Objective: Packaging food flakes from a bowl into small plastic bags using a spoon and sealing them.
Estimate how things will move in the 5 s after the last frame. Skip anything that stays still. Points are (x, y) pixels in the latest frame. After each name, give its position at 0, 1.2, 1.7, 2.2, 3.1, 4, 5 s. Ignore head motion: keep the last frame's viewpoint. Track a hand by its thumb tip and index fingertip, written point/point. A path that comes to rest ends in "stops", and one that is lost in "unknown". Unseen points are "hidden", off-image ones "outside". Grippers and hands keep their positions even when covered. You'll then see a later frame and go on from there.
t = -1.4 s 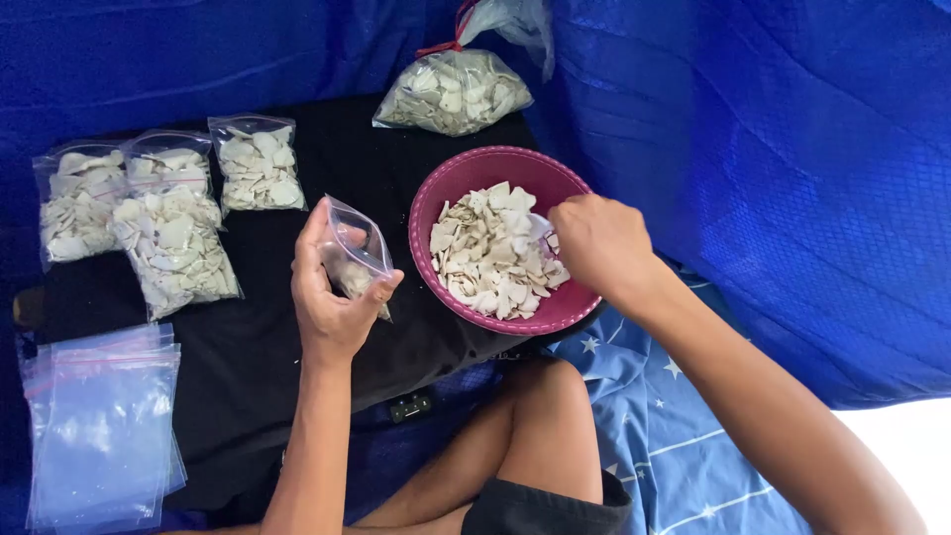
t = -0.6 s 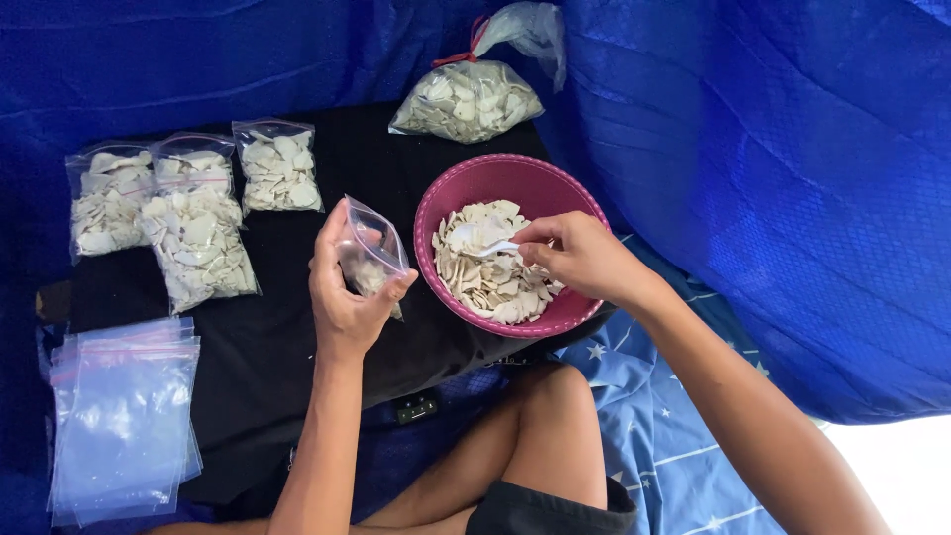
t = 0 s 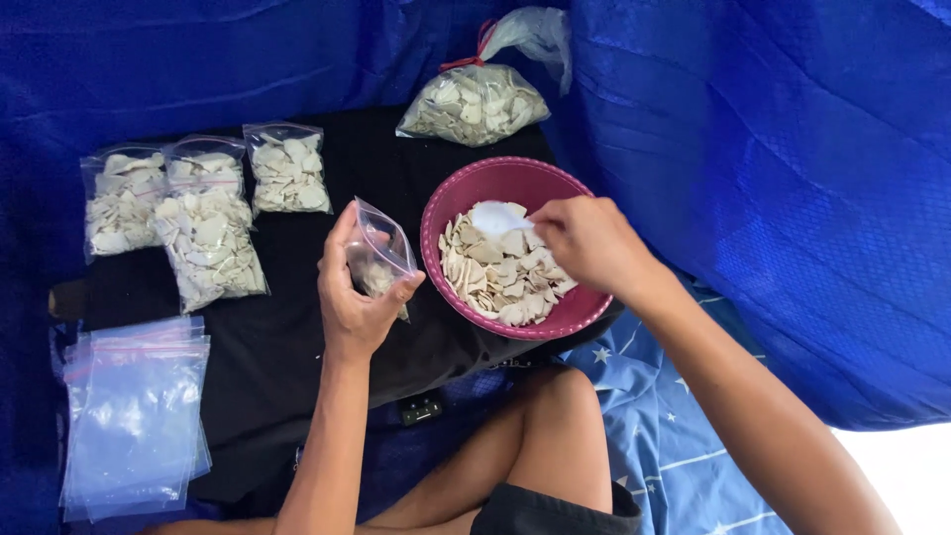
small clear zip bag of flakes: (380, 259) (379, 257) (380, 257) (380, 256) (381, 259) (360, 282) (293, 314)
white plastic spoon: (513, 221) (499, 242) (528, 216) (507, 240) (427, 201) (497, 251) (497, 251)
left hand: (428, 278)/(356, 207) (427, 279)/(354, 208) (427, 278)/(357, 209) (428, 279)/(356, 208) (430, 283)/(362, 209) (394, 308)/(296, 231) (243, 313)/(251, 324)
right hand: (544, 231)/(537, 229) (528, 253)/(514, 248) (560, 222)/(552, 226) (534, 248)/(525, 247) (469, 205)/(458, 217) (382, 275)/(369, 275) (336, 313)/(331, 334)

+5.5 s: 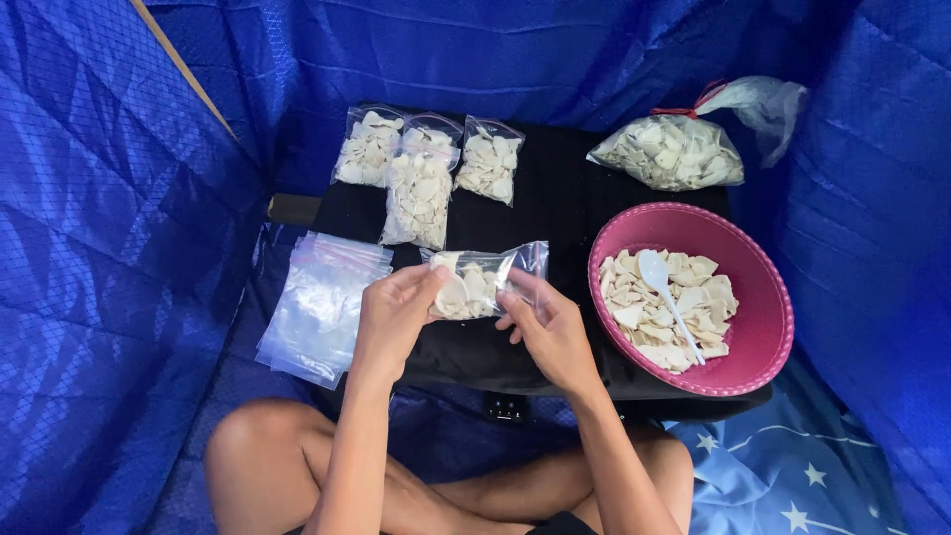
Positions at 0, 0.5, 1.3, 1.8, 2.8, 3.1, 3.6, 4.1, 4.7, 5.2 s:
small clear zip bag of flakes: (483, 284) (477, 285) (490, 268) (496, 266) (501, 267) (493, 282) (547, 256) (567, 256) (582, 261) (582, 260)
white plastic spoon: (666, 297) (666, 297) (666, 297) (666, 297) (666, 297) (666, 297) (666, 297) (666, 297) (763, 293) (700, 315)
left hand: (445, 276)/(444, 270) (434, 275)/(437, 270) (501, 299)/(490, 258) (485, 270)/(490, 234) (477, 244)/(446, 164) (504, 285)/(512, 206) (595, 273)/(575, 210) (612, 282)/(587, 217) (617, 290)/(596, 222) (613, 291)/(593, 222)
right hand: (504, 298)/(504, 275) (507, 292)/(492, 302) (499, 304)/(500, 290) (520, 296)/(514, 275) (523, 300)/(519, 281) (523, 307)/(511, 295) (687, 320)/(673, 296) (701, 327)/(700, 327) (791, 293)/(785, 298) (695, 328)/(683, 340)

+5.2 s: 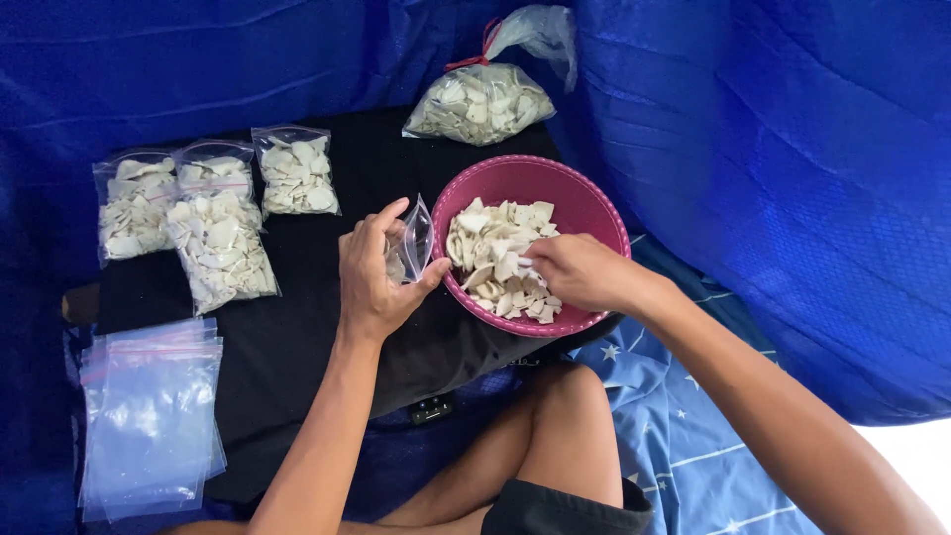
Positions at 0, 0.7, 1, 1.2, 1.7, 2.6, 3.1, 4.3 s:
small clear zip bag of flakes: (410, 244) (408, 244) (407, 244) (407, 243) (405, 242) (408, 252) (408, 241) (330, 265)
white plastic spoon: (525, 262) (550, 219) (564, 218) (540, 236) (530, 226) (439, 222) (523, 227) (525, 238)
left hand: (451, 262)/(407, 201) (447, 257)/(405, 199) (451, 264)/(403, 198) (449, 264)/(402, 197) (452, 264)/(397, 191) (447, 258)/(398, 198) (432, 247)/(407, 202) (278, 247)/(227, 197)
right hand: (535, 267)/(532, 280) (591, 227)/(588, 252) (609, 222)/(600, 234) (575, 234)/(569, 247) (579, 237)/(559, 234) (494, 221)/(494, 233) (561, 241)/(559, 243) (337, 310)/(352, 256)

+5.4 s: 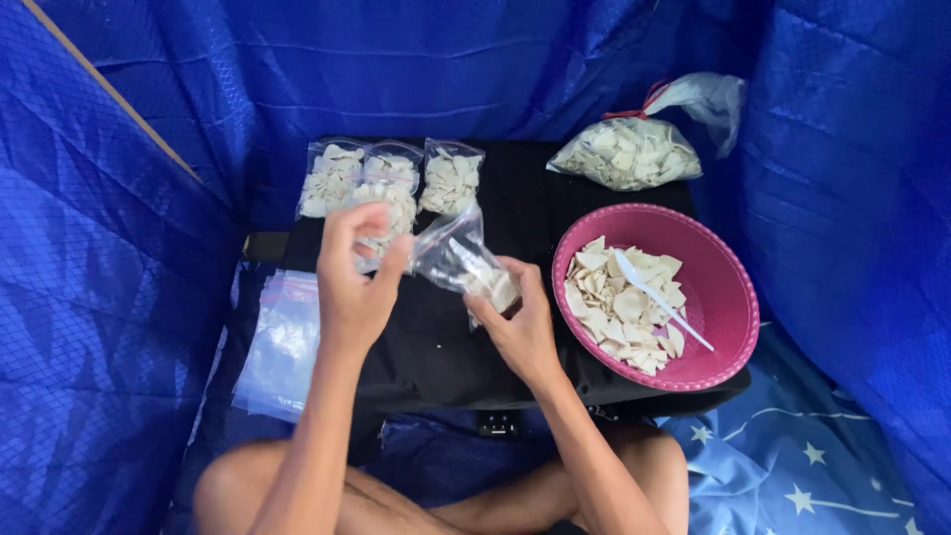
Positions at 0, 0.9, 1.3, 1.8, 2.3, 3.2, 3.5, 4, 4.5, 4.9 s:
small clear zip bag of flakes: (465, 263) (448, 272) (443, 283) (462, 284) (471, 301) (527, 273) (521, 274) (528, 273) stops
white plastic spoon: (654, 294) (654, 294) (654, 294) (654, 294) (654, 294) (644, 273) (691, 242) (637, 285) (658, 277) (656, 289)
left hand: (410, 236)/(386, 207) (415, 287)/(370, 244) (403, 271)/(384, 253) (436, 297)/(427, 263) (498, 352)/(437, 243) (556, 289)/(528, 221) (552, 289)/(516, 215) (557, 296)/(524, 220) stops
right hand: (462, 300)/(490, 265) (481, 282)/(482, 295) (486, 284)/(482, 296) (506, 267)/(501, 284) (477, 287)/(480, 322) (666, 305)/(664, 308) (726, 280)/(721, 281) (666, 298)/(654, 304) (704, 292)/(682, 288) (709, 298)/(687, 300)

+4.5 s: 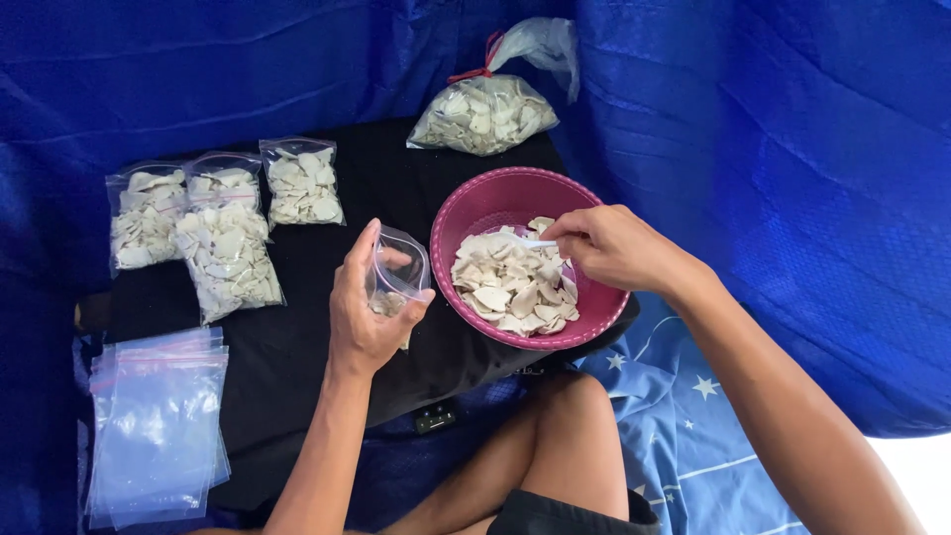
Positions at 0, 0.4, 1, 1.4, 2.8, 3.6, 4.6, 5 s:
white plastic spoon: (526, 242) (528, 253) (528, 250) (485, 242) (519, 277) (514, 243) (489, 244) (449, 234)
right hand: (569, 247)/(550, 246) (574, 251)/(558, 257) (576, 246)/(563, 257) (543, 237)/(528, 250) (535, 275)/(534, 281) (550, 245)/(544, 245) (525, 243)/(520, 247) (498, 225)/(497, 231)

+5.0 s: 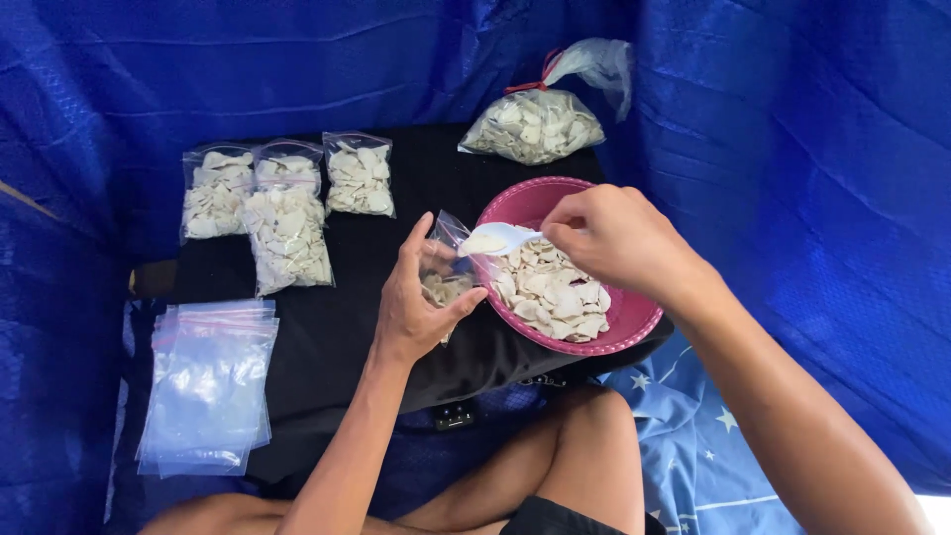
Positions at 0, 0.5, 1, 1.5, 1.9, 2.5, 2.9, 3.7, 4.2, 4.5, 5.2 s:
small clear zip bag of flakes: (449, 270) (453, 272) (459, 273) (460, 274) (458, 274) (453, 271) (447, 271) (390, 282) (381, 286) (363, 303) (343, 301)
white plastic spoon: (510, 238) (511, 212) (609, 288) (586, 292) (579, 282) (495, 236) (534, 211) (589, 260) stops
left hand: (487, 296)/(429, 217) (487, 297)/(428, 217) (495, 298)/(436, 217) (492, 297)/(435, 216) (491, 298)/(434, 217) (485, 294)/(429, 220) (481, 290)/(424, 216) (418, 315)/(402, 279) (360, 331)/(333, 275) (311, 309)/(330, 308) (325, 305)/(308, 292)
right hand: (552, 236)/(548, 241) (556, 217)/(555, 221) (651, 274)/(644, 279) (619, 286)/(614, 288) (628, 274)/(615, 280) (523, 228)/(532, 240) (578, 207)/(580, 211) (411, 263)/(397, 261) (383, 291)/(399, 249) (371, 308)/(387, 250) (397, 293)/(407, 262)

